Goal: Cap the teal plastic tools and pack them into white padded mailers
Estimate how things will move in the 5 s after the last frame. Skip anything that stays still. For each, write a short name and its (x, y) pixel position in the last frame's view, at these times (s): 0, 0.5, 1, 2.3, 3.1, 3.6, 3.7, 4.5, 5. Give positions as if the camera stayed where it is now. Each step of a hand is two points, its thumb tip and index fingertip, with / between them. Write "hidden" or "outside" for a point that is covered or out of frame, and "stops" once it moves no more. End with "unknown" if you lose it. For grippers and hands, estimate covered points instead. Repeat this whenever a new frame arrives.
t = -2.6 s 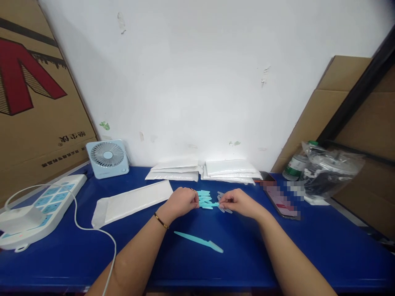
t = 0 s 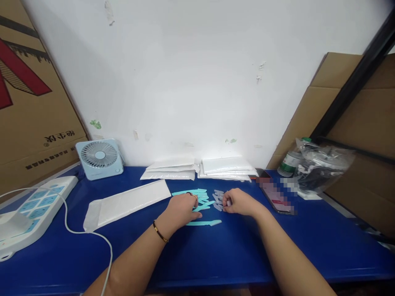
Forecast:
teal plastic tool: hidden (198, 200) (196, 196) (201, 220) stops
left hand: (202, 217)/(196, 211) (195, 206)/(192, 209) (194, 202)/(191, 205) (192, 208)/(192, 209) (199, 211)/(197, 210) (190, 204)/(189, 205) stops
right hand: (227, 210)/(226, 208) (226, 207)/(224, 204) (220, 193)/(221, 194) (222, 208)/(219, 208) (217, 208)/(214, 209) (223, 204)/(221, 203) (223, 204)/(221, 203) (217, 203)/(215, 206) (218, 204)/(215, 208)

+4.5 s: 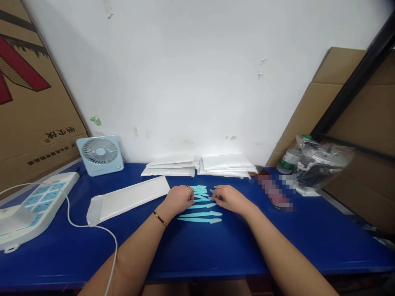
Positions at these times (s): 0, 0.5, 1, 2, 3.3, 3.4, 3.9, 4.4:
teal plastic tool: (196, 198) (196, 199) (198, 206) (198, 206) (198, 206) (198, 206) hidden hidden
teal plastic tool: hidden hidden (194, 195) (198, 194) (196, 205) (196, 205) hidden hidden
left hand: (191, 201)/(191, 202) (191, 201)/(190, 202) (197, 202)/(195, 200) (195, 196)/(194, 196) (194, 193)/(193, 193) (193, 193)/(193, 193) (195, 191)/(194, 192) (196, 191)/(195, 192)
right hand: (216, 199)/(214, 202) (217, 199)/(215, 204) (217, 195)/(214, 199) (215, 197)/(211, 198) (222, 191)/(222, 191) (221, 191)/(219, 190) (219, 181)/(217, 183) (220, 183)/(218, 179)

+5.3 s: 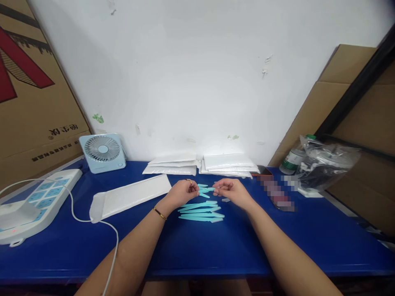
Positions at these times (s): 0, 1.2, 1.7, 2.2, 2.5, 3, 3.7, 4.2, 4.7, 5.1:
teal plastic tool: (201, 190) (201, 206) hidden hidden hidden hidden hidden hidden hidden hidden
teal plastic tool: hidden hidden (194, 192) (197, 194) (197, 195) (199, 200) (198, 199) hidden hidden hidden
teal plastic tool: hidden hidden hidden hidden hidden hidden (194, 190) (197, 191) (199, 198) (199, 198)
left hand: (200, 194)/(198, 194) (197, 196)/(195, 196) (193, 194)/(192, 192) (193, 194)/(192, 197) (194, 194)/(193, 197) (199, 196)/(197, 196) (192, 190)/(191, 192) (194, 191)/(193, 192) (195, 192)/(194, 191) (190, 191)/(189, 192)
right hand: (215, 191)/(214, 188) (216, 197)/(216, 197) (226, 189)/(225, 190) (221, 199)/(220, 197) (218, 198)/(219, 197) (223, 193)/(222, 193) (220, 192)/(220, 194) (216, 194)/(214, 195) (230, 183)/(227, 183) (228, 192)/(227, 191)

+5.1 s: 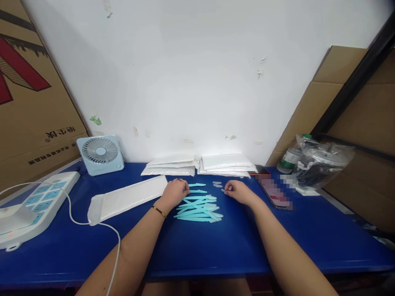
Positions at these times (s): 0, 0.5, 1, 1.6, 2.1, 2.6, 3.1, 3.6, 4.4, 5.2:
teal plastic tool: hidden hidden hidden (191, 185) (193, 185) (198, 187) (202, 194) hidden hidden hidden
left hand: (189, 191)/(188, 193) (194, 192)/(192, 193) (193, 191)/(192, 192) (191, 188)/(190, 185) (189, 185)/(189, 187) (194, 186)/(193, 188) (189, 189)/(189, 187) (193, 194)/(190, 193) (193, 189)/(190, 190) (195, 189)/(192, 190)
right hand: (226, 192)/(226, 191) (217, 194)/(216, 192) (217, 192)/(216, 191) (222, 186)/(220, 185) (219, 183)/(218, 183) (214, 185)/(212, 184) (221, 185)/(218, 183) (219, 184)/(217, 183) (214, 187)/(214, 185) (213, 187)/(213, 185)

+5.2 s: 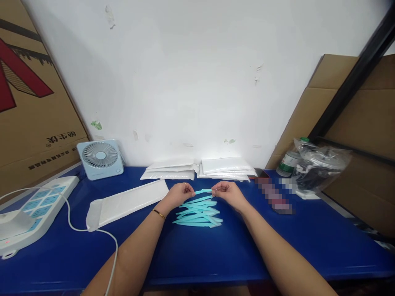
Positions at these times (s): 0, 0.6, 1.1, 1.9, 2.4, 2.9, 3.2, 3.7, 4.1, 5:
white padded mailer: (128, 204) (128, 204) (128, 204) (128, 204) (128, 204) (129, 202) (162, 186) (195, 228) (200, 213) (209, 197)
bunch of teal plastic tools: (199, 214) (199, 214) (206, 216) (206, 203) (215, 237) (244, 218) (237, 221) (249, 222) (285, 206) hidden
left hand: (195, 193)/(192, 195) (197, 195)/(194, 195) (201, 225)/(202, 213) (217, 206)/(213, 202) (231, 269)/(225, 250) (144, 198)/(137, 188) (153, 181)/(153, 177) (204, 252)/(194, 193) (202, 222)/(211, 206) (217, 205)/(208, 177)
right hand: (213, 191)/(213, 189) (211, 194)/(211, 191) (212, 226)/(206, 213) (193, 191)/(194, 192) (209, 234)/(205, 230) (231, 209)/(231, 210) (221, 218)/(220, 203) (232, 220)/(244, 224) (272, 192)/(268, 198) (233, 164)/(220, 152)

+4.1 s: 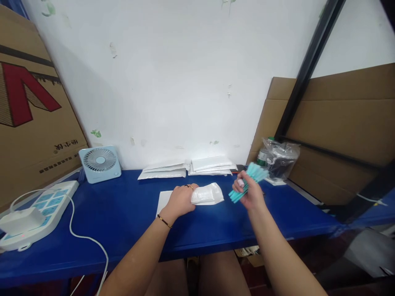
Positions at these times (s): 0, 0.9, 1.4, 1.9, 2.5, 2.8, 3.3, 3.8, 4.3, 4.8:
white padded mailer: (190, 198) (196, 183) (194, 186) (177, 164) (207, 163) (214, 166) stops
white padded mailer: (212, 164) (212, 164) (212, 164) (212, 164) (212, 164) (212, 158) (187, 188) (183, 176) (154, 161) (141, 179)
bunch of teal plastic tools: hidden hidden hidden hidden hidden hidden hidden (205, 198) (190, 196) (184, 200)
left hand: (192, 205)/(199, 193) (201, 186)/(195, 169) (191, 178)/(193, 170) (137, 169)/(138, 164) (155, 172)/(154, 170) (182, 180)/(182, 179) (178, 171)/(174, 168) (178, 158)/(167, 150) (153, 142)/(144, 136) (164, 167)/(156, 157)
right hand: (239, 173)/(237, 179) (206, 152)/(200, 146) (199, 161)/(200, 147) (189, 139)/(194, 147) (216, 164)/(210, 157) (223, 158)/(223, 159) (208, 214)/(204, 186) (201, 212)/(198, 184) (192, 204)/(190, 191) (191, 203)/(186, 191)

